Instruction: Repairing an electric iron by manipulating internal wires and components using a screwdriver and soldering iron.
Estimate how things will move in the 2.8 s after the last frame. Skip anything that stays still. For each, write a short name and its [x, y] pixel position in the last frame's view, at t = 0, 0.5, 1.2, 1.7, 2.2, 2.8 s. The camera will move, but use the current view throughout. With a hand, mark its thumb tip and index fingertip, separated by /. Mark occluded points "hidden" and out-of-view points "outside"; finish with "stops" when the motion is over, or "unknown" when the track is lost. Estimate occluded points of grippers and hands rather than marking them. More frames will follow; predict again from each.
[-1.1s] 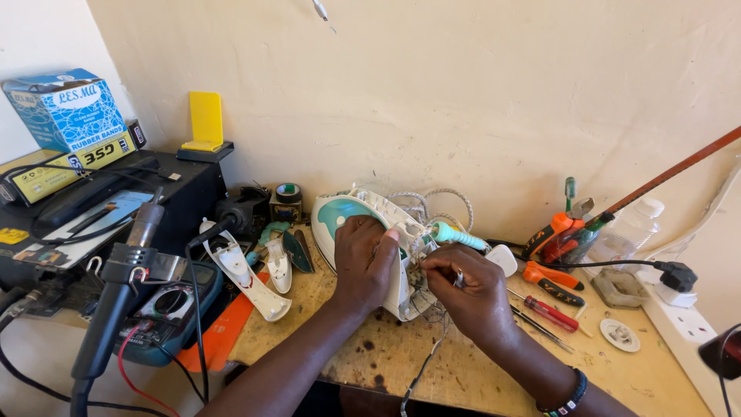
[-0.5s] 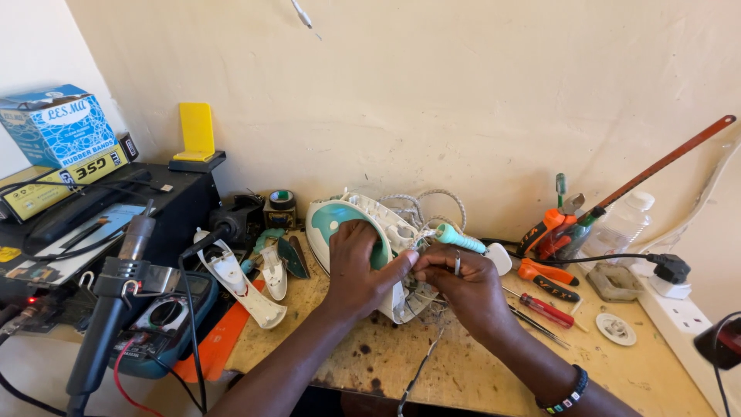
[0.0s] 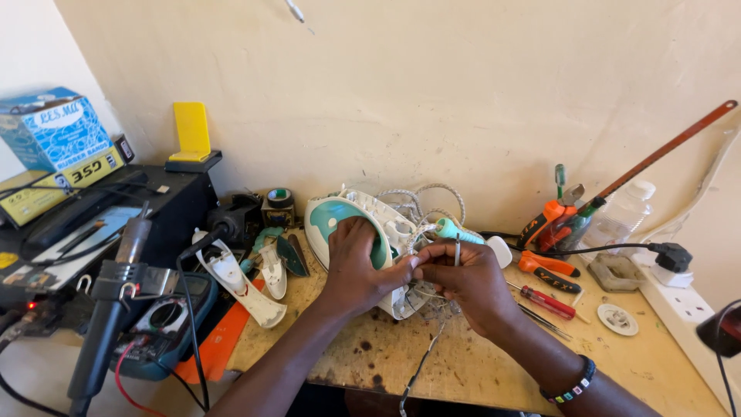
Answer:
thin metal screwdriver: [457, 254] [448, 262] [444, 274] stops
right hand: [413, 273]/[418, 262] [460, 279]/[443, 261] [456, 288]/[451, 272] [452, 287]/[448, 276] [456, 288]/[453, 276] [455, 289]/[448, 282]

